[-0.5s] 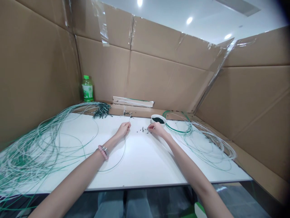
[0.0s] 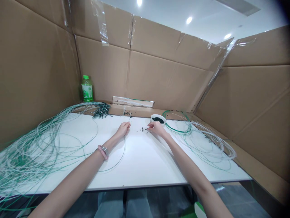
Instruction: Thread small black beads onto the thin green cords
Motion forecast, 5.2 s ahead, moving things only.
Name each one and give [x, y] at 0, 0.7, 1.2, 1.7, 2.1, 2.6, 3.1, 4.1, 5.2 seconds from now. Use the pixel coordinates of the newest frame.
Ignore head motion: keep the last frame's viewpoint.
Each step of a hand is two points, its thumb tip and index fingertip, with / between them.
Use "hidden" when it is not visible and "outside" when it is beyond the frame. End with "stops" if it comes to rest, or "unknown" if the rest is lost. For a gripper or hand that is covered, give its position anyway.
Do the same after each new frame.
thin green and white cord pair: [121, 159] [121, 159] [128, 165] [137, 166] [139, 167] [139, 166] [140, 163] [141, 159] [145, 121]
left hand: [131, 123]/[132, 124] [133, 123]/[134, 124] [142, 128]/[144, 132] [145, 132]/[144, 130] [143, 130]/[142, 130] [142, 129]/[141, 130] [142, 128]/[141, 128] [140, 125]/[138, 126] [142, 85]/[140, 85]
right hand: [147, 126]/[147, 125] [152, 118]/[151, 117] [143, 120]/[140, 120] [144, 125]/[142, 125] [141, 129]/[141, 131] [141, 129]/[140, 129] [143, 127]/[142, 127] [144, 121]/[144, 124] [147, 90]/[145, 87]

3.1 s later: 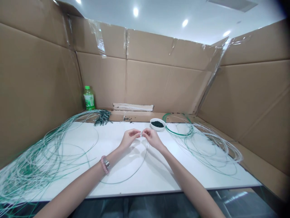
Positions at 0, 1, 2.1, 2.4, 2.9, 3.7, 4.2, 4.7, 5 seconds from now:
thin green and white cord pair: [139, 169] [139, 165] [131, 130] [131, 134] [130, 138] [129, 137] [130, 138] stops
left hand: [140, 133]/[140, 133] [139, 130]/[137, 131] [128, 97]/[127, 96] [129, 96]/[128, 96] [130, 96]/[131, 93] [131, 95]/[129, 92] [130, 96]/[130, 93] [132, 96]/[131, 92] [132, 97]/[132, 94]
right hand: [141, 132]/[141, 132] [142, 126]/[142, 129] [135, 100]/[131, 98] [135, 99]/[132, 98] [135, 97]/[132, 98] [135, 97]/[132, 97] [134, 98]/[133, 97] [135, 98]/[133, 97] [136, 97]/[134, 97]

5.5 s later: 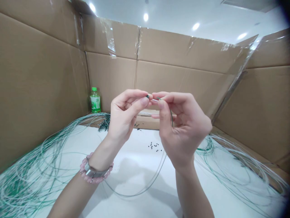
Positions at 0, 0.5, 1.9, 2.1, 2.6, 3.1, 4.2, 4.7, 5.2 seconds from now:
thin green and white cord pair: [155, 179] [156, 178] [160, 186] [160, 186] [160, 186] [155, 183] [160, 178] [162, 177] [162, 179]
small black bead: [148, 96] [150, 99] [153, 101] [153, 101] [155, 103] [154, 102] hidden hidden hidden
left hand: [150, 99]/[147, 95] [154, 101]/[152, 98] [153, 102]/[153, 100] [154, 103]/[154, 100] [156, 105]/[155, 103] [153, 101]/[154, 102] [147, 147]/[149, 146] [153, 147]/[151, 145] [153, 138]/[153, 137]
right hand: [159, 106]/[158, 103] [161, 106]/[157, 105] [162, 107]/[157, 109] [163, 107]/[158, 110] [161, 108]/[156, 111] [158, 106]/[155, 108] [158, 108]/[158, 114] [159, 107]/[159, 111] [165, 106]/[165, 110]

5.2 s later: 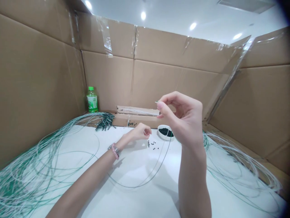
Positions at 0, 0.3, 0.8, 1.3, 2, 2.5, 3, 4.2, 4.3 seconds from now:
thin green and white cord pair: [155, 174] [154, 176] [153, 187] [152, 184] [151, 183] stops
small black bead: hidden [135, 103] [140, 111] [141, 112] [144, 111] [145, 111] [147, 110] [148, 105] [148, 106]
left hand: [150, 136]/[150, 136] [136, 102]/[132, 97] [143, 112]/[138, 103] [145, 118]/[139, 106] [147, 116]/[138, 108] [149, 117]/[139, 108] [147, 113]/[141, 108] [146, 107]/[138, 103] [147, 107]/[139, 103]
right hand: [159, 105]/[159, 109] [157, 106]/[157, 109] [151, 115]/[147, 117] [151, 118]/[148, 119] [153, 117]/[150, 121] [153, 118]/[151, 122] [153, 114]/[149, 117] [156, 112]/[152, 112] [156, 111]/[151, 113]

